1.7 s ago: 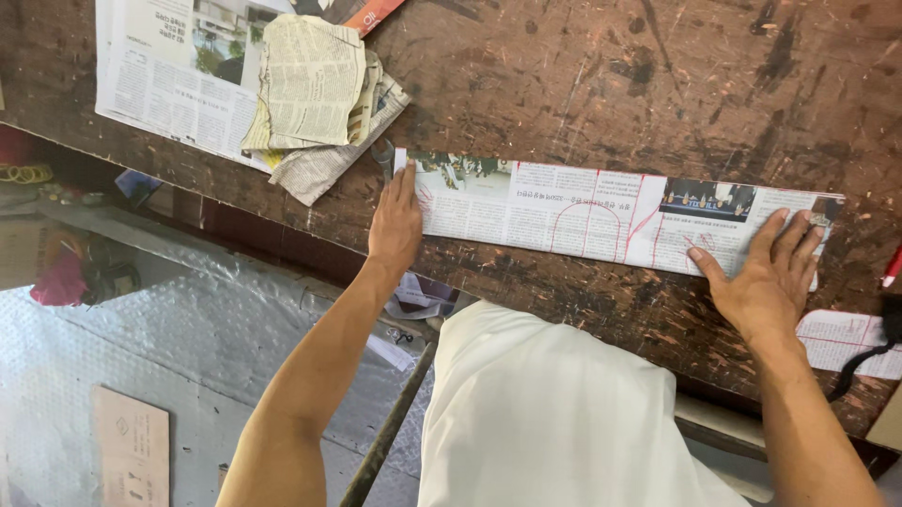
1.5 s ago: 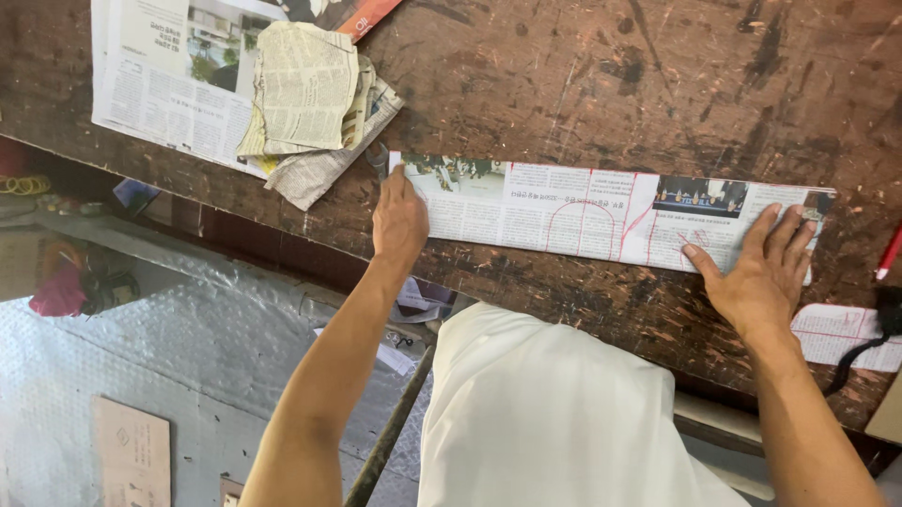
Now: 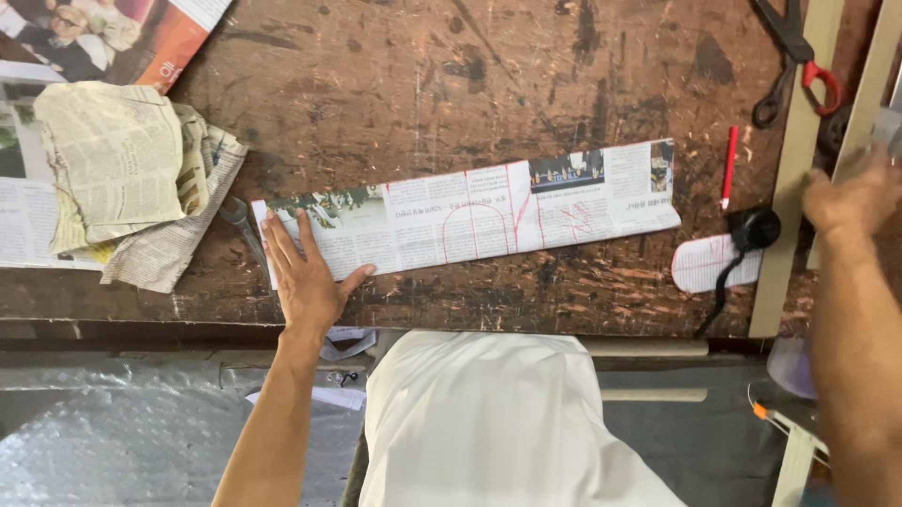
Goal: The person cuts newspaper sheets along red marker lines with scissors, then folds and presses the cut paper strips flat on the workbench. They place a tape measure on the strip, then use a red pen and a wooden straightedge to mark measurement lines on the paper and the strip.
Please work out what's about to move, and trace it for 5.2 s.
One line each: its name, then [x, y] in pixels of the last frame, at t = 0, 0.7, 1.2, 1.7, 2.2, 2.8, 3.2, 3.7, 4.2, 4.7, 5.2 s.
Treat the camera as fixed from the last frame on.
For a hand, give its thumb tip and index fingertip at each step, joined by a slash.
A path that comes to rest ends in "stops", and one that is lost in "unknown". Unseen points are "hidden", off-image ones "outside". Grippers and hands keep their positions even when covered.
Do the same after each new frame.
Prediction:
folded newspaper strip with red lines: [472, 214] [485, 209] [478, 205] [442, 214] [424, 211] [420, 209] [421, 209] [422, 207] [427, 210] [454, 214] [484, 212]
dark round metal bearing: hidden hidden [364, 221] [323, 231] [329, 231] [327, 231] [305, 237] stops
metal wrench: [252, 241] [252, 241] [252, 241] [252, 241] [213, 272] stops
left hand: [372, 271]/[295, 213] [378, 267]/[296, 209] [377, 267]/[281, 211] [363, 268]/[272, 219] [295, 248]/[256, 240] [270, 241]/[249, 228] [281, 245]/[260, 217] [283, 244]/[262, 219] [287, 247]/[258, 218] [282, 247]/[254, 221] [407, 230]/[390, 199]

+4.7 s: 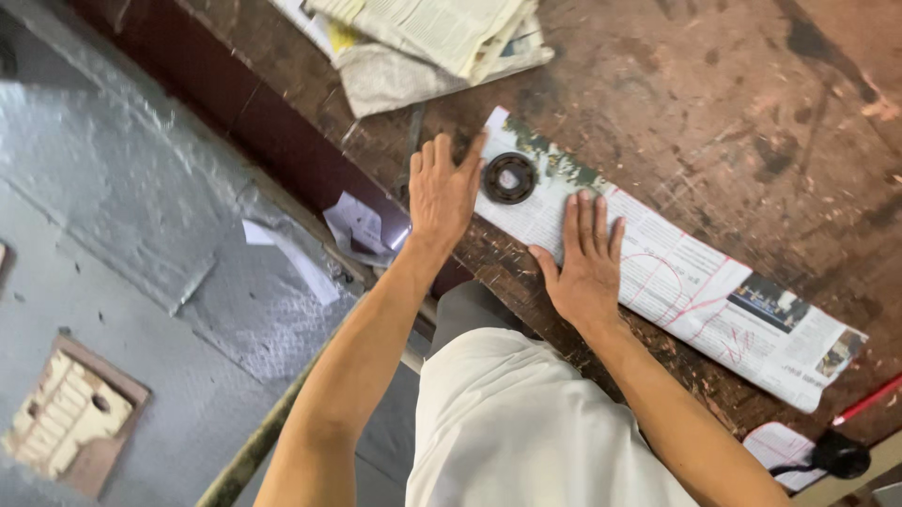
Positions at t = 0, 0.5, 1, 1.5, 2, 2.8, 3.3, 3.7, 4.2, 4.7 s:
folded newspaper strip with red lines: [662, 268] [668, 279] [653, 273] [663, 279] [664, 277] [661, 275] [660, 277] [641, 267] [645, 270] [648, 272]
left hand: [480, 165]/[485, 126] [593, 241]/[606, 205] [590, 265]/[617, 208] [584, 265]/[616, 214] [585, 266]/[613, 213] [579, 276]/[617, 212] [625, 282]/[643, 219] [686, 339]/[726, 303] [685, 355]/[735, 300] [675, 351]/[737, 297]
right hand: [533, 249]/[576, 199] [565, 273]/[602, 236] [705, 357]/[757, 351] [720, 359]/[771, 360] [745, 362]/[795, 364] [734, 377]/[801, 365] [735, 381]/[803, 366] [737, 380]/[800, 365] [735, 379]/[800, 364] [669, 364]/[713, 345]

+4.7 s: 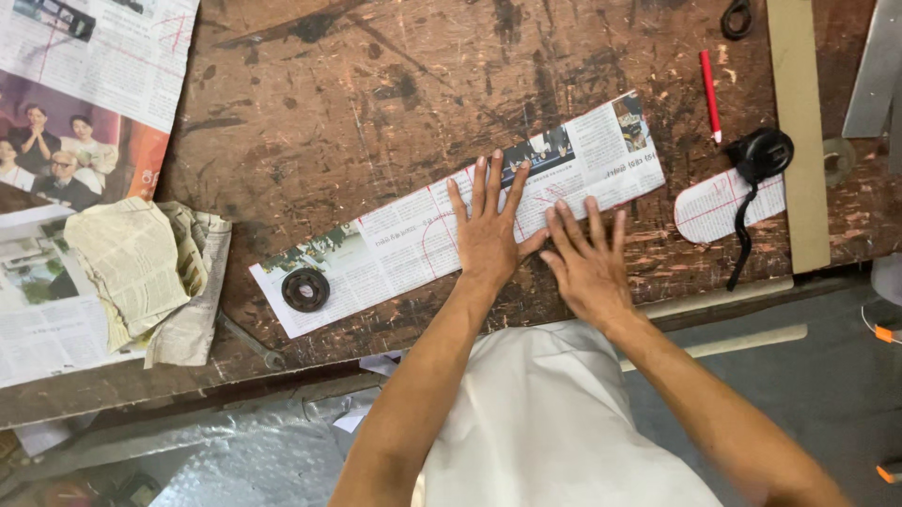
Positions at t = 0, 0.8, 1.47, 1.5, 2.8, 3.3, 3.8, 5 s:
folded newspaper strip with red lines: [458, 221] [461, 218] [464, 211] [465, 210] [416, 189] [415, 193] stops
dark round metal bearing: [306, 290] [306, 290] [299, 273] [299, 269] [683, 113] stops
left hand: [549, 235]/[524, 163] [544, 233]/[523, 158] [571, 227]/[562, 197] [578, 232]/[570, 199] [368, 218]/[281, 236] [552, 223]/[561, 175] [566, 235]/[566, 186] [568, 236]/[576, 190]
right hand: [552, 251]/[556, 207] [571, 210]/[578, 180] [320, 294]/[276, 274] [320, 289]/[275, 262] [582, 213]/[606, 177] [565, 228]/[591, 191] [599, 236]/[619, 206] [583, 234]/[586, 200]

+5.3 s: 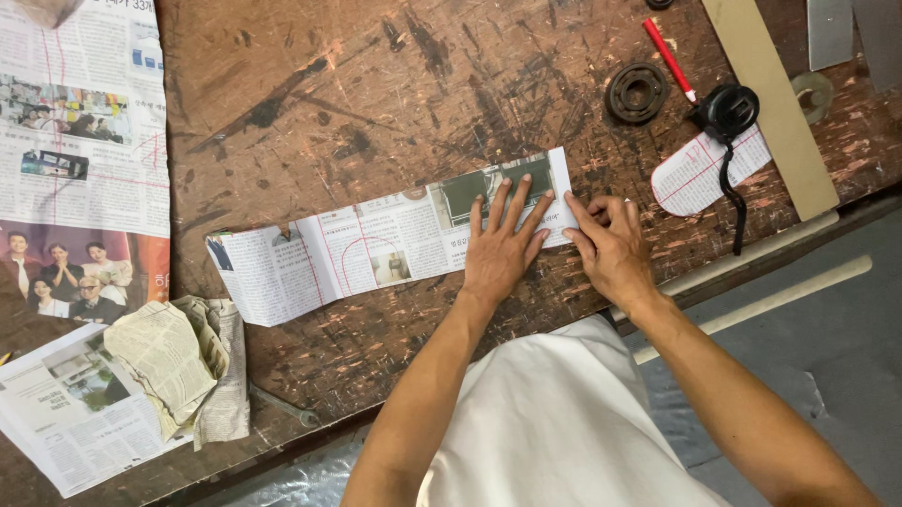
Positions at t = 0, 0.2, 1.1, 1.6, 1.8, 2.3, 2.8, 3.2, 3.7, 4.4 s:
folded newspaper strip with red lines: [397, 239] [398, 239] [394, 239] [393, 238] [405, 233] [397, 234] [432, 230] [429, 232] stops
left hand: [549, 233]/[551, 193] [549, 234]/[553, 193] [553, 247]/[549, 187] [483, 248]/[476, 207] [382, 258]/[371, 223] [274, 268]/[219, 259] [278, 261]/[248, 261] [264, 257]/[237, 266] [258, 259]/[246, 266] [248, 262]/[241, 273]
right hand: [565, 237]/[564, 199] [566, 238]/[565, 199] [557, 211]/[557, 165] [500, 231]/[506, 173] [496, 234]/[505, 171] [516, 237]/[530, 172] [552, 246]/[572, 182] stops

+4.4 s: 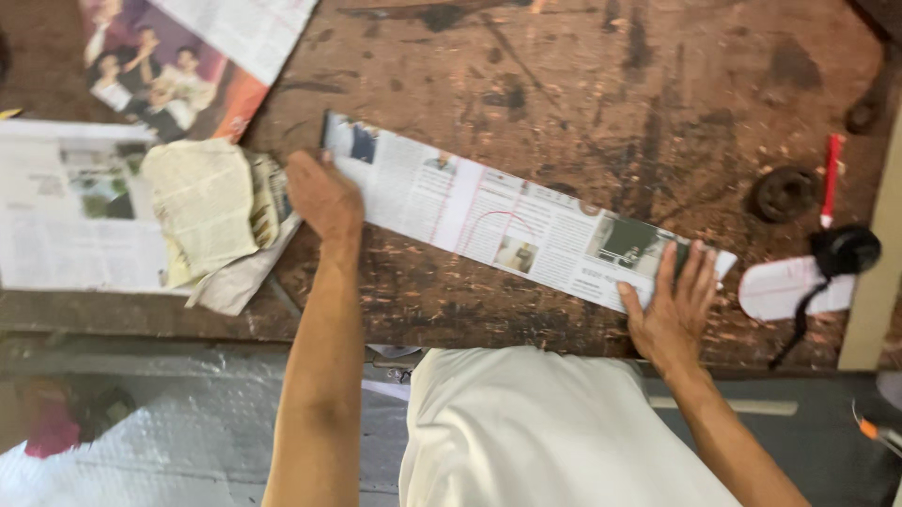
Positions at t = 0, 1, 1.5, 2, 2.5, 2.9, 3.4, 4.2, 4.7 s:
folded newspaper strip with red lines: [519, 223] [506, 224] [509, 224] [512, 223] [506, 212] [513, 215] [496, 214] [486, 206] [488, 209]
dark round metal bearing: [784, 194] [784, 194] [784, 194] [704, 267] [663, 285] [659, 286] [648, 278] stops
left hand: [329, 154]/[317, 161] [596, 306]/[613, 281] [621, 310]/[632, 261] [621, 310]/[632, 261] [561, 280]/[585, 247] [491, 223]/[507, 183] [483, 212]/[494, 169] [330, 164]/[310, 159] [325, 156]/[311, 162]
right hand: [621, 288]/[673, 244] [620, 289]/[671, 245] [711, 251]/[780, 212] [681, 285]/[737, 239] [638, 307]/[689, 259] [636, 309]/[688, 257] [502, 247]/[496, 207] [498, 244]/[491, 201] [476, 247]/[478, 189]

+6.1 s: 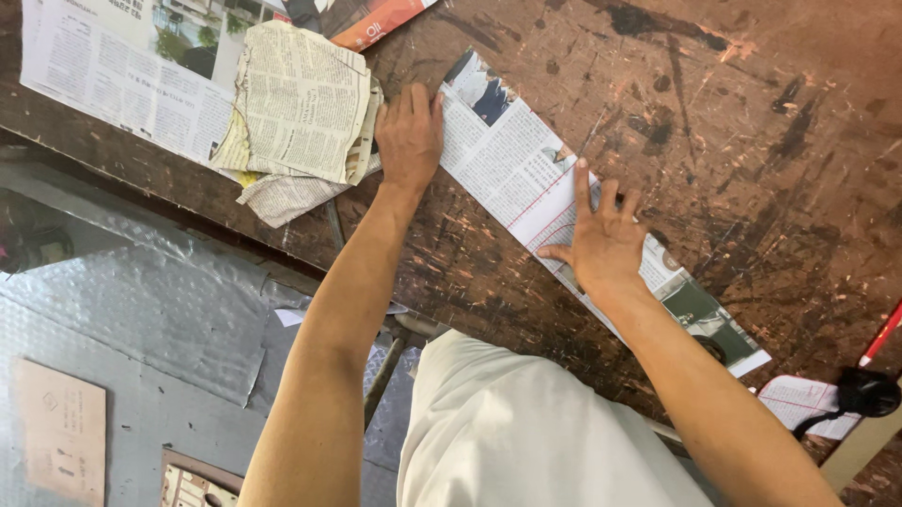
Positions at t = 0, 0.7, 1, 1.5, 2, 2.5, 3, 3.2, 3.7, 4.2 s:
folded newspaper strip with red lines: [571, 218] [569, 222] [561, 218] [575, 228] [580, 247] [569, 258] [571, 263] stops
left hand: [441, 98]/[426, 104] [531, 222]/[554, 182] [477, 131]/[482, 84] [473, 117]/[448, 48] [427, 175]/[431, 155] [426, 221]/[413, 205] [420, 216]/[409, 194] [422, 214]/[409, 193] [417, 222]/[401, 205] [411, 223]/[397, 209]
right hand: [538, 258]/[586, 165] [543, 260]/[588, 167] [536, 257]/[584, 161] [535, 259]/[582, 162] [570, 204]/[596, 168] [566, 229]/[574, 214] [568, 236]/[570, 223] [568, 234]/[570, 223] [562, 244]/[566, 240] [554, 244]/[561, 239]

